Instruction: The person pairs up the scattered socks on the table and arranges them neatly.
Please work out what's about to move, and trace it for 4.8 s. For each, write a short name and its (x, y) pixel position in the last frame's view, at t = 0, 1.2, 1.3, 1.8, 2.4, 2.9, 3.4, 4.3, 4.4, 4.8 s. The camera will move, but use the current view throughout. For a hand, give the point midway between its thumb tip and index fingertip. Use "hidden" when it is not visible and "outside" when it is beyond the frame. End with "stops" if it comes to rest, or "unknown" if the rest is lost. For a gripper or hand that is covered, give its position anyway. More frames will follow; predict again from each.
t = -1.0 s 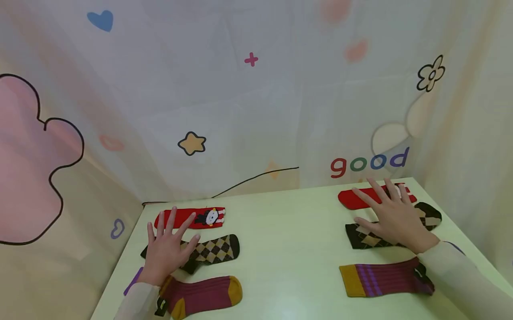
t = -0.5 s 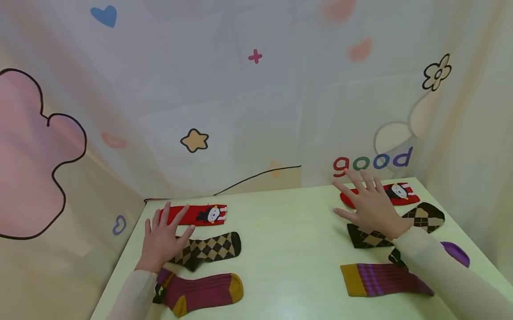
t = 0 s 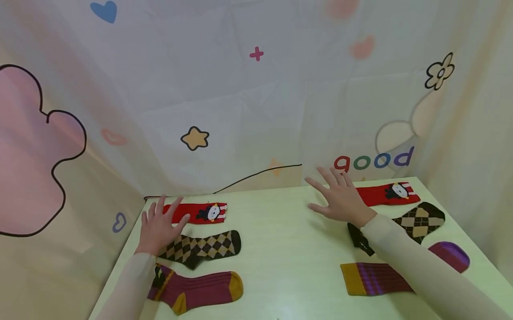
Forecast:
left hand: (193, 204) (175, 204) (175, 205) (176, 208) (178, 211) (179, 210) (179, 209) (174, 208) stops
right hand: (307, 190) (243, 189) (239, 191) (223, 200) (220, 207) (223, 210) (223, 211) (223, 205) (223, 204) (223, 201)

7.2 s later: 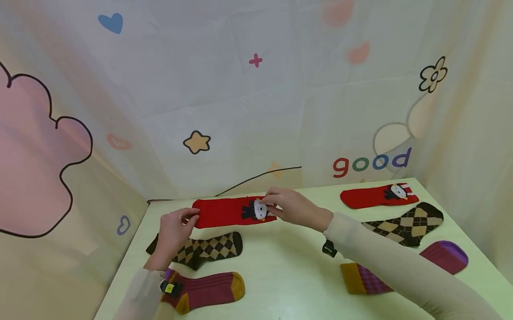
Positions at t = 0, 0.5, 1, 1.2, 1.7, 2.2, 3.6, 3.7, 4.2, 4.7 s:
red sock with cartoon figure: (232, 212) (244, 217) (256, 223) (261, 225) (273, 231) (283, 239) (293, 263) (294, 264) (294, 270) (295, 271)
left hand: (206, 211) (215, 215) (225, 221) (230, 223) (241, 231) (249, 239) (258, 260) (259, 262) (259, 268) (259, 270)
right hand: (267, 206) (279, 212) (291, 217) (296, 218) (309, 224) (318, 232) (328, 253) (328, 254) (328, 259) (328, 262)

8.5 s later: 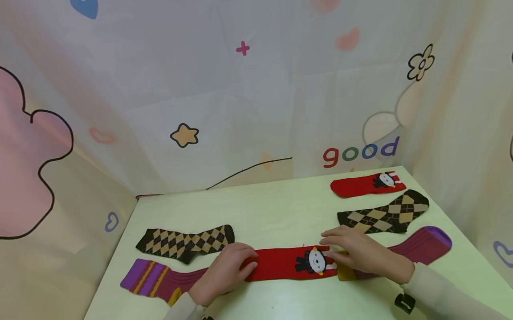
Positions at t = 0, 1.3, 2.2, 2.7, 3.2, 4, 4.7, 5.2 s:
left hand: (260, 254) (301, 204) (326, 185) (330, 182) (333, 184) (333, 186) (341, 191) (341, 193)
right hand: (323, 244) (346, 189) (355, 171) (361, 170) (364, 173) (365, 175) stops

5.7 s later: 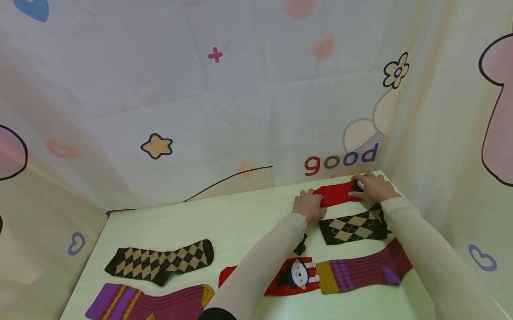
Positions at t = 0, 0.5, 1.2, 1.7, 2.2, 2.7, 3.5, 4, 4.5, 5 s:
red sock with cartoon figure: (343, 192) (343, 193) (343, 193) (344, 193) (340, 186) (336, 179) (330, 179) (328, 187) (321, 195) (314, 205)
left hand: (322, 200) (321, 200) (321, 203) (320, 197) (315, 190) (308, 185) (296, 182) (292, 187) (283, 192) (276, 200)
right hand: (347, 185) (347, 186) (349, 184) (358, 179) (359, 173) (357, 164) (354, 164) (350, 172) (345, 179) (343, 190)

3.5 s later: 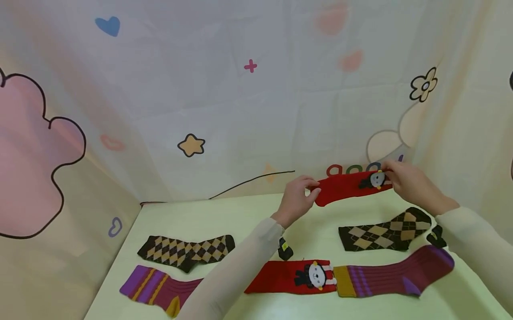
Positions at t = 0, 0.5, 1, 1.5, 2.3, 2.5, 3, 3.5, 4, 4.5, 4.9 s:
red sock with cartoon figure: (353, 185) (350, 192) (343, 200) (336, 208) (322, 217) (319, 219) (312, 221) (306, 227) (298, 233) (291, 242) (288, 248)
left hand: (319, 186) (314, 191) (306, 195) (299, 202) (285, 210) (281, 211) (276, 217) (270, 222) (263, 228) (257, 236) (253, 241)
right hand: (377, 173) (373, 180) (367, 186) (365, 196) (350, 208) (346, 211) (340, 214) (335, 219) (328, 226) (324, 234) (320, 240)

